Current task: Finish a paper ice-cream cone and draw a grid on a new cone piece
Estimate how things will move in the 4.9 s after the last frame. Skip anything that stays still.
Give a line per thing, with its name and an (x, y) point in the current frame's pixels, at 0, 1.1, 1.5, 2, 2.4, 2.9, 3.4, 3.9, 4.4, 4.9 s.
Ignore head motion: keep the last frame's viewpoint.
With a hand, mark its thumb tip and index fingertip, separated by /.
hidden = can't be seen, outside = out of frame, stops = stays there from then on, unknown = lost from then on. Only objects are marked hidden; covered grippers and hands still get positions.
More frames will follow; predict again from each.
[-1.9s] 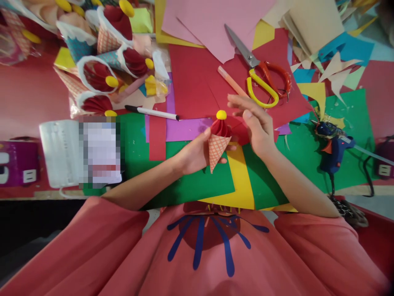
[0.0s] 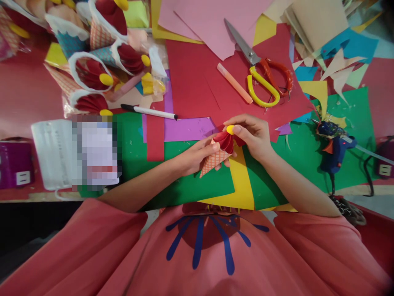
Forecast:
paper ice-cream cone with red swirl and yellow ball: (219, 150) (219, 146) (221, 147) (221, 148) (221, 147) (219, 143) (211, 129) (218, 121) (214, 111) (207, 111)
left hand: (223, 142)/(232, 145) (222, 141)/(229, 139) (227, 149)/(229, 140) (227, 149)/(229, 141) (227, 147)/(229, 139) (222, 140)/(226, 136) (211, 127)/(220, 114) (213, 126)/(213, 110) (211, 127)/(205, 110) (180, 87)/(174, 72)
right hand: (231, 127)/(223, 125) (250, 125)/(229, 119) (234, 122)/(227, 133) (232, 125)/(226, 130) (244, 121)/(225, 124) (247, 125)/(227, 113) (215, 145)/(218, 113) (221, 131)/(221, 111) (224, 127)/(219, 113) (227, 123)/(230, 126)

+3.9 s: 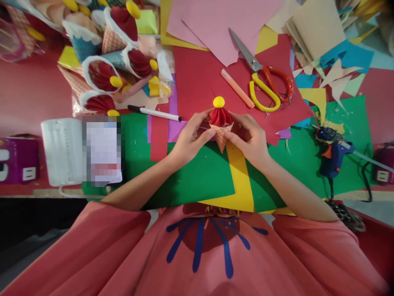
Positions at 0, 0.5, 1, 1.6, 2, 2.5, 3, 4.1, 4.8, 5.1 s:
paper ice-cream cone with red swirl and yellow ball: (220, 124) (217, 114) (210, 114) (210, 114) (218, 103) (207, 108) stops
small clear plastic bag of white clay: (164, 65) (164, 65) (164, 65) (164, 55) (178, 52) (226, 130) (222, 129) (224, 136) (221, 139) (220, 139)
left hand: (216, 128)/(216, 114) (214, 130)/(208, 113) (186, 91)/(180, 77) (179, 76)/(173, 66) (175, 63)/(174, 61) (226, 143)/(215, 133) (223, 136)/(212, 135) (229, 149)/(218, 154) (229, 149)/(223, 149) (216, 146)/(211, 146)
right hand: (223, 134)/(224, 115) (226, 130)/(222, 116) (229, 125)/(232, 129) (228, 128)/(227, 133) (212, 149)/(205, 135) (222, 142)/(226, 141) (225, 138)/(228, 143) (220, 147)/(221, 152) (219, 148)/(225, 151) (236, 133)/(238, 136)

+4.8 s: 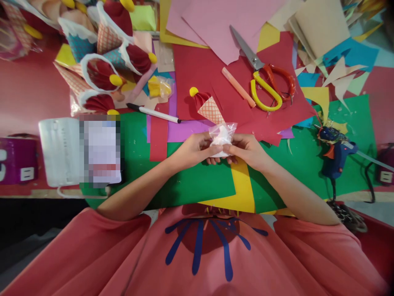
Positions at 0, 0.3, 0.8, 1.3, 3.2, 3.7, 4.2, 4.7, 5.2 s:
small clear plastic bag of white clay: (222, 139) (220, 139) (215, 135) (214, 137) hidden (192, 83) stops
piece of white clay: hidden hidden hidden hidden (247, 127) (250, 134) (233, 128) (211, 131) (225, 152)
left hand: (230, 149)/(223, 149) (217, 146)/(211, 146) (211, 137)/(212, 134) (221, 137)/(211, 127) unknown
right hand: (220, 148)/(225, 151) (237, 133)/(239, 136) (230, 136)/(228, 137) (227, 143)/(227, 142) (238, 134)/(240, 122) (249, 113)/(243, 140) (263, 103)/(232, 129) (238, 136)/(221, 127) (218, 163)/(214, 143)

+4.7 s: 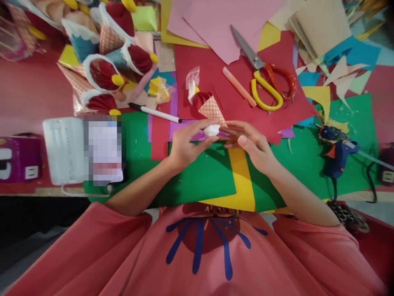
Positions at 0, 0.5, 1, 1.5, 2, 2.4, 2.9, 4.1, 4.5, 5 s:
piece of white clay: (212, 130) (225, 151) (224, 147) (221, 144) (222, 144) (221, 141) (221, 145) (223, 144) stops
left hand: (220, 138)/(218, 124) (234, 146)/(224, 155) (232, 157)/(230, 141) (229, 144)/(222, 146) (230, 153)/(226, 138) (227, 143)/(222, 142) (226, 154)/(227, 139) (223, 146)/(221, 142) (224, 149)/(225, 134) (223, 149)/(224, 138)
right hand: (238, 135)/(221, 126) (219, 162)/(214, 142) (226, 151)/(219, 146) (223, 155)/(215, 136) (226, 148)/(221, 141) (220, 155)/(217, 133) (226, 150)/(223, 143) (221, 158)/(219, 131) (229, 144)/(224, 141) (226, 146)/(221, 140)

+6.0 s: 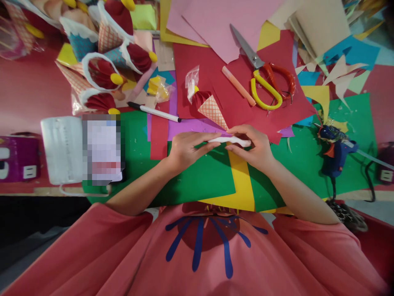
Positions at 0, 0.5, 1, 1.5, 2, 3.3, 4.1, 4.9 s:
left hand: (220, 143)/(223, 137) (220, 145)/(224, 137) (221, 145)/(224, 133) (220, 145)/(220, 134) (221, 148)/(222, 134) (220, 145)/(220, 140) (224, 151)/(225, 140) (221, 146)/(223, 142)
right hand: (224, 146)/(224, 135) (227, 146)/(223, 136) (229, 144)/(226, 139) (231, 142)/(226, 138) (228, 145)/(228, 140) (226, 148)/(222, 139) (224, 148)/(224, 146) (225, 149)/(224, 141)

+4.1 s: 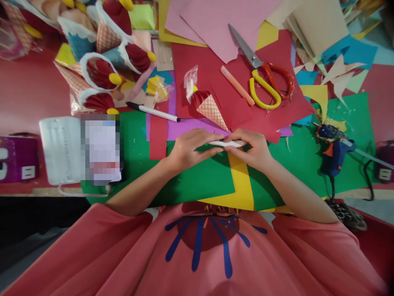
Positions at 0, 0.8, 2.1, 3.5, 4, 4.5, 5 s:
piece of white clay: (227, 144) (229, 143) (227, 138) (233, 142) (236, 140) (237, 134) (229, 142)
left hand: (223, 150)/(224, 140) (220, 146)/(222, 142) (220, 142)/(217, 139) (221, 144)/(220, 141) (220, 144)/(220, 141) (216, 143)/(223, 133) (220, 144)/(221, 141)
right hand: (223, 147)/(223, 145) (224, 148)/(223, 141) (227, 142)/(227, 138) (222, 149)/(219, 141) (226, 145)/(224, 134) (232, 138)/(232, 131) (222, 152)/(222, 135)

